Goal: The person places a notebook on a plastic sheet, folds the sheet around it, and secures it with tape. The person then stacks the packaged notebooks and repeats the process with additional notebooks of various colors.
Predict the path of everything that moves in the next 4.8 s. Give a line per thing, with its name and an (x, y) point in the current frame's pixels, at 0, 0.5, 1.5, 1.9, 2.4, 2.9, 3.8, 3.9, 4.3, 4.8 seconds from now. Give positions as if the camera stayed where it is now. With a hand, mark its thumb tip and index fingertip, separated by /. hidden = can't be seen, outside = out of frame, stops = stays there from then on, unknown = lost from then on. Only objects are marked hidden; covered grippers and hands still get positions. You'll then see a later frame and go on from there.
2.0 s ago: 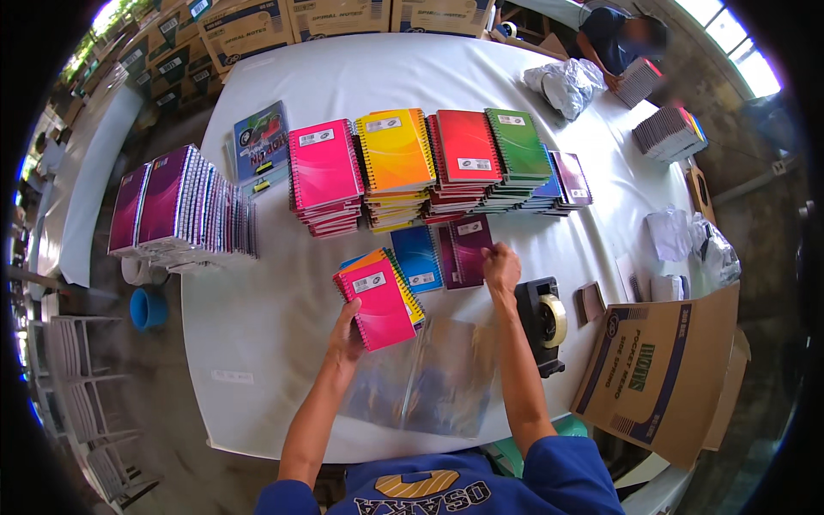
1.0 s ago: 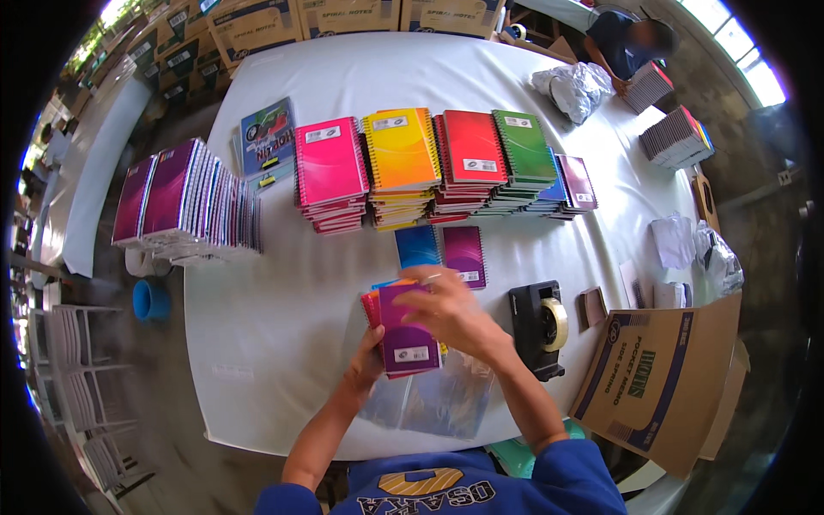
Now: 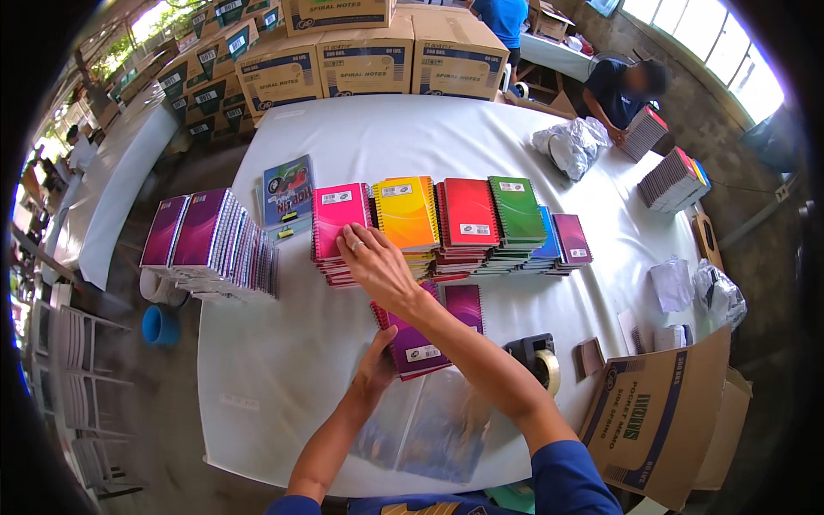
stack of multicolored spiral notebooks: (412, 337) (405, 333) (468, 347) (470, 372) (432, 413) (414, 403) (419, 417) (422, 410) (427, 412) (411, 411)
pink spiral notebook: (341, 220) (399, 329) (478, 345) (461, 370) hidden hidden hidden hidden hidden hidden
blue spiral notebook: (547, 234) (547, 234) (551, 221) (495, 368) hidden hidden hidden hidden hidden (411, 412)
left hand: (385, 326)/(405, 319) (363, 328)/(407, 321) (434, 340)/(453, 331) (440, 366)/(465, 350) (414, 433)/(417, 368) (405, 423)/(399, 362) (408, 449)/(400, 375) (411, 458)/(400, 377) (402, 421)/(408, 382) (403, 406)/(401, 390)
right hand: (352, 262)/(339, 235) (428, 372)/(411, 355) (566, 229)/(569, 222) (502, 353)/(487, 315) (428, 436)/(449, 391) (407, 426)/(439, 388) (415, 431)/(437, 399) (416, 429)/(440, 396) (419, 427)/(445, 396) (414, 419)/(433, 409)

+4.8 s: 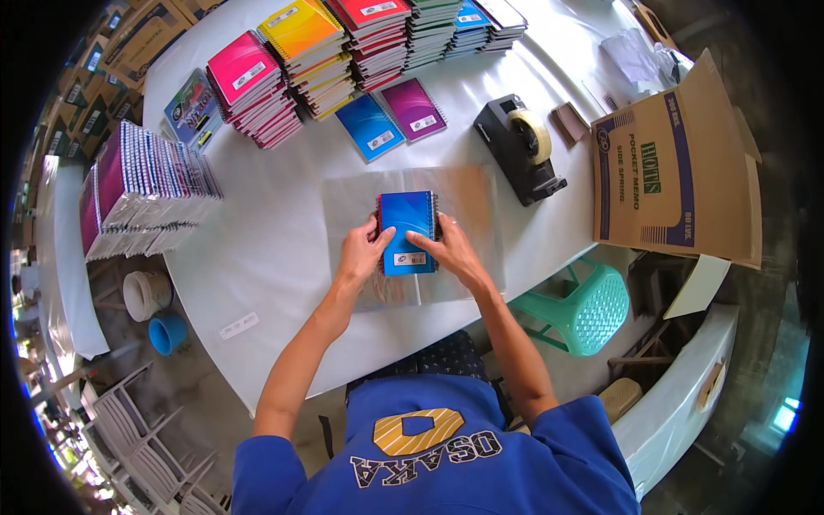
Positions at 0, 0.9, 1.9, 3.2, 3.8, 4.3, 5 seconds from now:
left hand: (394, 229)/(386, 215) (336, 236)/(315, 208) (383, 242)/(364, 213) (406, 234)/(368, 210) (411, 232)/(373, 206) (414, 231)/(373, 208) (387, 264)/(347, 238)
right hand: (412, 237)/(429, 221) (487, 239)/(502, 236) (505, 234)/(505, 227) (475, 197)/(498, 166) (473, 227)/(505, 207) (423, 277)/(420, 263) (429, 253)/(419, 239)

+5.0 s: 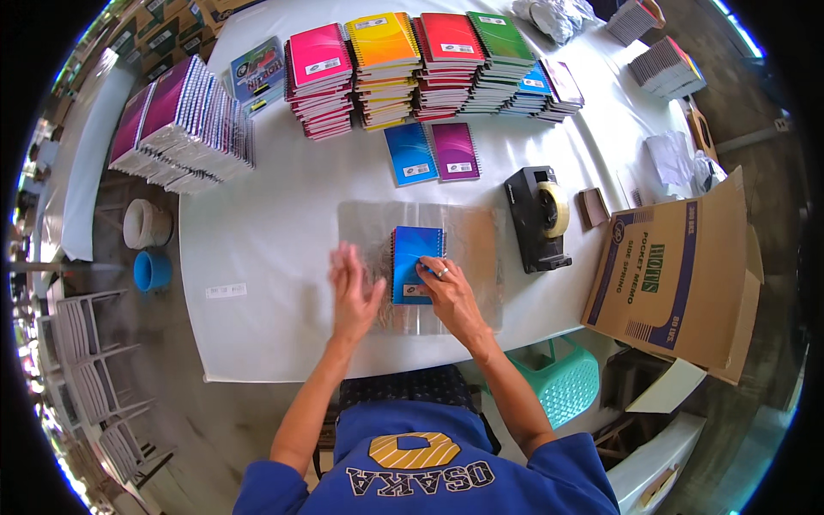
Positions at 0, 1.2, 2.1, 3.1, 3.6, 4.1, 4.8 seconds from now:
clear plastic sheet: (418, 268) (395, 268) (402, 262) (416, 270) stops
left hand: (381, 286)/(351, 249) (349, 321)/(356, 305) (377, 217)/(404, 201) (410, 261)/(436, 253) (402, 251)/(464, 212) (401, 260)/(459, 205) (407, 261)/(459, 200)
right hand: (422, 288)/(418, 272) (423, 284)/(417, 268) (402, 287)/(407, 289) (448, 298)/(419, 283) (561, 248)/(564, 247) (555, 277)/(557, 278) (412, 267)/(428, 261)

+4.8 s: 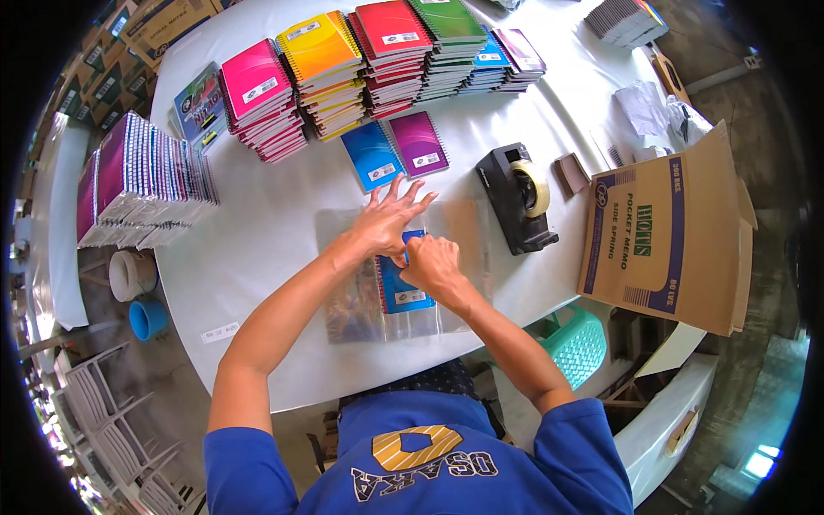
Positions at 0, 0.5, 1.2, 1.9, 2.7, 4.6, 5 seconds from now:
stack of multicolored spiral notebooks: (404, 274) (406, 275) (433, 256) (434, 243) (437, 255) (432, 256) (424, 261)
clear plastic sheet: (404, 277) (406, 275) (433, 256) (434, 243) (437, 255) (432, 256) (424, 261)
left hand: (394, 265)/(434, 194) (390, 271)/(364, 238) (406, 289)/(403, 255) (425, 258)/(435, 229) (403, 286)/(433, 239) (364, 214)/(339, 176) (424, 294)/(386, 214)
right hand: (399, 270)/(414, 261) (409, 276)/(428, 246) (450, 288)/(464, 253) (445, 259)/(452, 247) (479, 256)/(455, 239) (362, 277)/(366, 266) (449, 286)/(445, 229)

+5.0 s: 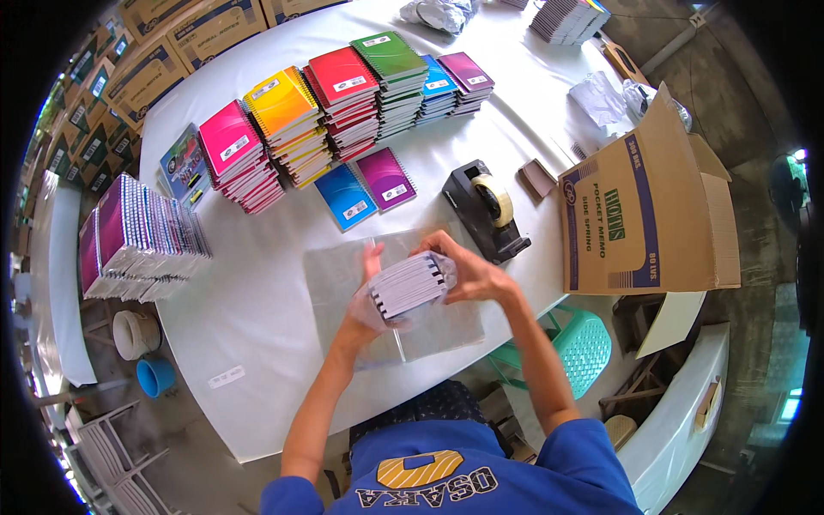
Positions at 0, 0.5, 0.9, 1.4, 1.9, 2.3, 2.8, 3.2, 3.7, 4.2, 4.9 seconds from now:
stack of multicolored spiral notebooks: (407, 286) (422, 281) (425, 277) (423, 276) (420, 281) (418, 281) (419, 278) (421, 276) (422, 282) stops
clear plastic sheet: (407, 286) (422, 281) (425, 277) (423, 276) (420, 281) (418, 281) (419, 278) (421, 276) (422, 282) stops
left hand: (412, 316)/(366, 247) (397, 281)/(384, 234) (372, 290)/(362, 252) (399, 317)/(415, 283) (398, 316)/(408, 285) (399, 317)/(408, 284) (405, 304)/(415, 283) (408, 286)/(425, 260) (413, 281)/(421, 262) (403, 299)/(422, 259) (400, 305)/(417, 272)
right hand: (432, 304)/(419, 251) (466, 290)/(468, 291) (453, 295)/(458, 299) (439, 314)/(445, 281) (434, 318)/(437, 306) (444, 309)/(441, 282) (433, 301)/(431, 286) (428, 286)/(433, 271) (426, 282)/(429, 268) (432, 283)/(423, 277) (522, 237)/(529, 230)

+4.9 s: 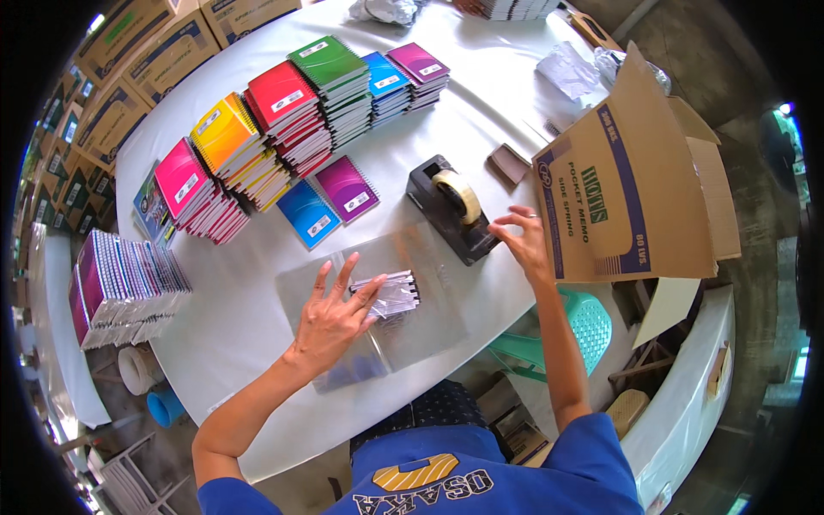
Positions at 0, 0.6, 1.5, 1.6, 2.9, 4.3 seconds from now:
stack of multicolored spiral notebooks: (386, 296) (384, 295) (387, 296) (388, 297) (287, 309) hidden
clear plastic sheet: (386, 296) (384, 295) (387, 296) (388, 297) (287, 309) hidden
left hand: (367, 321)/(378, 286) (363, 321)/(376, 285) (393, 334)/(390, 261) (391, 342)/(393, 261) (129, 322)/(94, 311) (98, 395)/(80, 395)
right hand: (490, 229)/(497, 221) (510, 254)/(514, 256) (389, 315)/(389, 321) (388, 314)/(387, 319) (302, 296)/(291, 270) (416, 95)/(402, 77)

